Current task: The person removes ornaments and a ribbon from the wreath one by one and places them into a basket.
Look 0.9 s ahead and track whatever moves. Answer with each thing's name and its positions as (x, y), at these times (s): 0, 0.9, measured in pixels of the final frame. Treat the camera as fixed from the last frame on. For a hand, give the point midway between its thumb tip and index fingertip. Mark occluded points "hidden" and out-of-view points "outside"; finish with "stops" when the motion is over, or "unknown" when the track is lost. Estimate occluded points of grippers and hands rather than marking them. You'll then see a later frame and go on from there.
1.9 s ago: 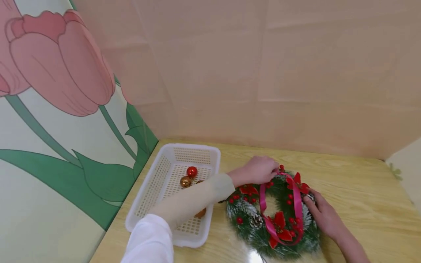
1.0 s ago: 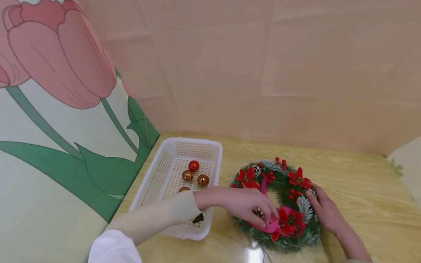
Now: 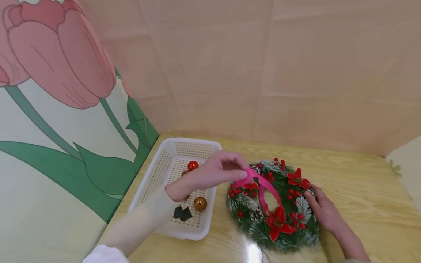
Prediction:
pink ribbon: (260, 183) (180, 130)
left hand: (256, 175) (142, 86)

